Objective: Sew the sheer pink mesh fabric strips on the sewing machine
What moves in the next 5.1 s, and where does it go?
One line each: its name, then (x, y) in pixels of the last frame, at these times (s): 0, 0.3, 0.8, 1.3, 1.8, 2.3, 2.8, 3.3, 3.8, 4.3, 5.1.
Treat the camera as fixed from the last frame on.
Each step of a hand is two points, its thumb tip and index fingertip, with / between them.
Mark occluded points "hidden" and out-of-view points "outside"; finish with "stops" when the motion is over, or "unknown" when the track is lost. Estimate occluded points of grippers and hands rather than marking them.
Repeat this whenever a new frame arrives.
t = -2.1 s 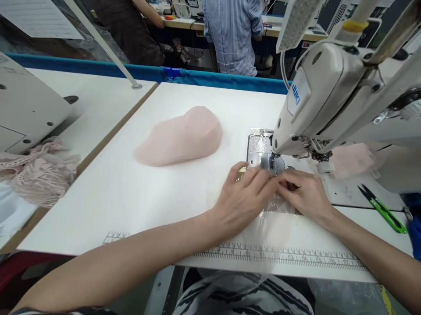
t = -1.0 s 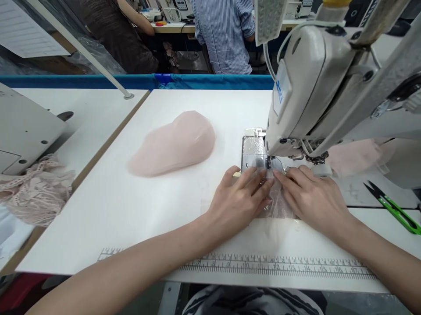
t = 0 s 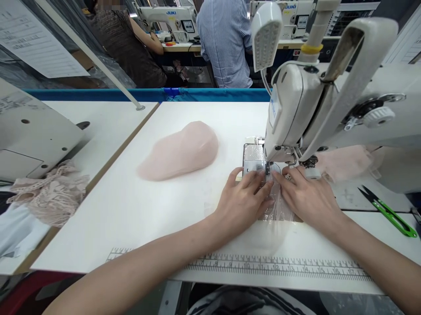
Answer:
sheer pink mesh fabric piece: (278, 207) (278, 205) (273, 199) (274, 196) (274, 188) (274, 190) (273, 188) (273, 182) (272, 185) (273, 187) (272, 183)
left hand: (271, 197)/(275, 181) (272, 195)/(274, 180) (257, 234)/(263, 228) (275, 207)/(274, 185) (276, 195)/(258, 204) (266, 214)/(276, 204) (263, 213)/(275, 200) (264, 198)/(275, 185) (265, 194)/(273, 186) (262, 207)/(274, 197) (266, 191)/(273, 181)
right hand: (286, 183)/(276, 172) (287, 181)/(278, 169) (289, 214)/(291, 223) (287, 201)/(282, 204) (288, 191)/(280, 190) (288, 206)/(279, 215) (287, 204)/(276, 209) (285, 191)/(275, 191) (284, 191)/(276, 194) (285, 196)/(277, 199) (286, 183)/(277, 182)

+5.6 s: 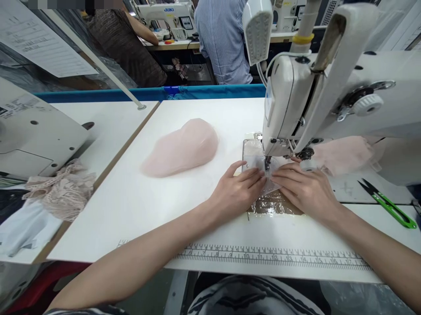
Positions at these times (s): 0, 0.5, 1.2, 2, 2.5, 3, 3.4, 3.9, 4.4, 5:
left hand: (261, 186)/(268, 180) (262, 185)/(267, 179) (262, 180)/(267, 174) (259, 180)/(267, 172) (257, 179)/(265, 171) (261, 185)/(263, 164) (262, 185)/(260, 163) (261, 186)/(255, 181) (261, 183)/(267, 176) (268, 194)/(269, 175)
right hand: (280, 181)/(273, 179) (280, 179)/(272, 180) (280, 175)/(271, 175) (282, 173)/(270, 171) (279, 175)/(267, 172) (278, 176)/(267, 173) (281, 176)/(268, 173) (284, 185)/(266, 184) (283, 188)/(271, 190) (278, 179)/(271, 169)

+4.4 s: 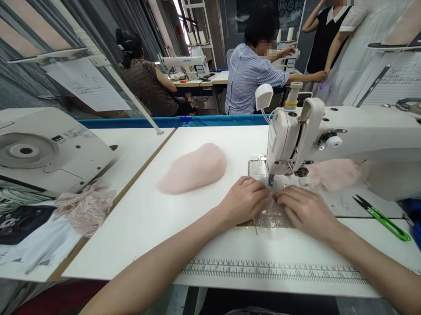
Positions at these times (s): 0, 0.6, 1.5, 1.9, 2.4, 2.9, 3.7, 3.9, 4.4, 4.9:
left hand: (268, 197)/(272, 191) (274, 208)/(274, 191) (275, 208)/(275, 191) (277, 216)/(275, 197) (274, 211)/(270, 205) (269, 210)/(274, 201) (268, 204)/(273, 195) stops
right hand: (287, 202)/(276, 204) (282, 194)/(275, 186) (283, 194)/(276, 185) (284, 197)/(276, 190) (281, 221)/(275, 202) (287, 210)/(277, 210) (284, 205)/(276, 202) stops

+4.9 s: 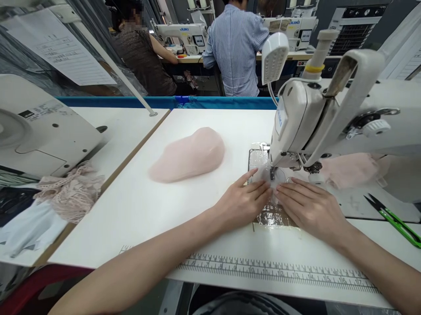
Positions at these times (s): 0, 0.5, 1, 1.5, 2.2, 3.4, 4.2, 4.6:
sheer pink mesh fabric piece: (273, 184) (271, 179) (270, 175) (270, 176) (270, 178) (263, 217) (266, 222) (269, 231)
left hand: (269, 200)/(274, 192) (276, 210)/(270, 188) (275, 198)/(270, 176) (274, 196)/(269, 173) (265, 195)/(260, 184) (256, 232)/(268, 226) (263, 183)/(260, 188) (278, 206)/(274, 196)
right hand: (287, 199)/(276, 195) (283, 199)/(275, 193) (281, 191)/(276, 183) (281, 192)/(278, 182) (284, 194)/(276, 187) (279, 206)/(271, 200) (284, 194)/(274, 194) (280, 208)/(273, 192)

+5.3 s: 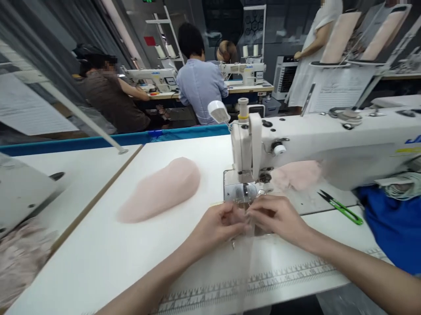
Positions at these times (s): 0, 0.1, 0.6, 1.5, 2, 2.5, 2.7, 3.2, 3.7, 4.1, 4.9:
sheer pink mesh fabric piece: (245, 234) (253, 228) (242, 227) (242, 231) (243, 234) (241, 232) (242, 231) (244, 237) (242, 238) (239, 241) (243, 239)
left hand: (250, 225)/(241, 225) (246, 223)/(237, 226) (246, 206)/(235, 226) (247, 217)/(237, 221) (245, 211)/(234, 230) (247, 218)/(232, 219) (247, 219)/(226, 223) (244, 216)/(243, 217) (242, 216)/(249, 213) (244, 218)/(246, 215) (246, 226)/(252, 216)
right hand: (252, 210)/(249, 216) (252, 205)/(251, 215) (250, 228)/(247, 221) (246, 213)/(247, 215) (244, 218)/(246, 220) (244, 216)/(247, 220) (244, 216)/(247, 218) (249, 216)/(246, 216) (251, 221)/(247, 215) (252, 222)/(246, 217) (259, 232)/(252, 235)

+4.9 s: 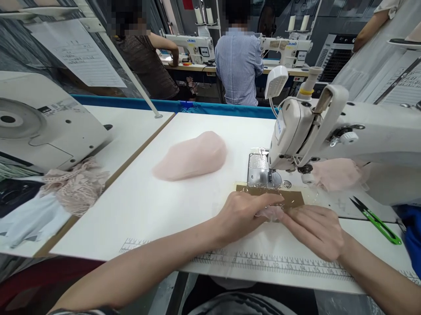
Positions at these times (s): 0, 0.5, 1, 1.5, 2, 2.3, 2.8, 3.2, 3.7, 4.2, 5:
sheer pink mesh fabric piece: (268, 219) (270, 219) (267, 218) (268, 219) (268, 226) (265, 223) (274, 212) (271, 203) (272, 197) stops
left hand: (274, 209)/(283, 200) (277, 212)/(282, 205) (273, 208)/(280, 204) (279, 214)/(277, 203) (276, 214)/(279, 212) (268, 212)/(268, 209) (267, 204)/(275, 201) (261, 197)/(260, 192) (273, 208)/(276, 199) (275, 212)/(276, 197) (271, 197)/(274, 186)
right hand: (285, 217)/(280, 218) (286, 214)/(278, 212) (287, 213)/(279, 212) (284, 218)/(278, 219) (285, 224)/(282, 227) (280, 211)/(276, 214) (276, 194)/(275, 198) (277, 192)/(276, 197) (277, 191)/(277, 197) (281, 191)/(275, 190) (284, 195)/(276, 185)

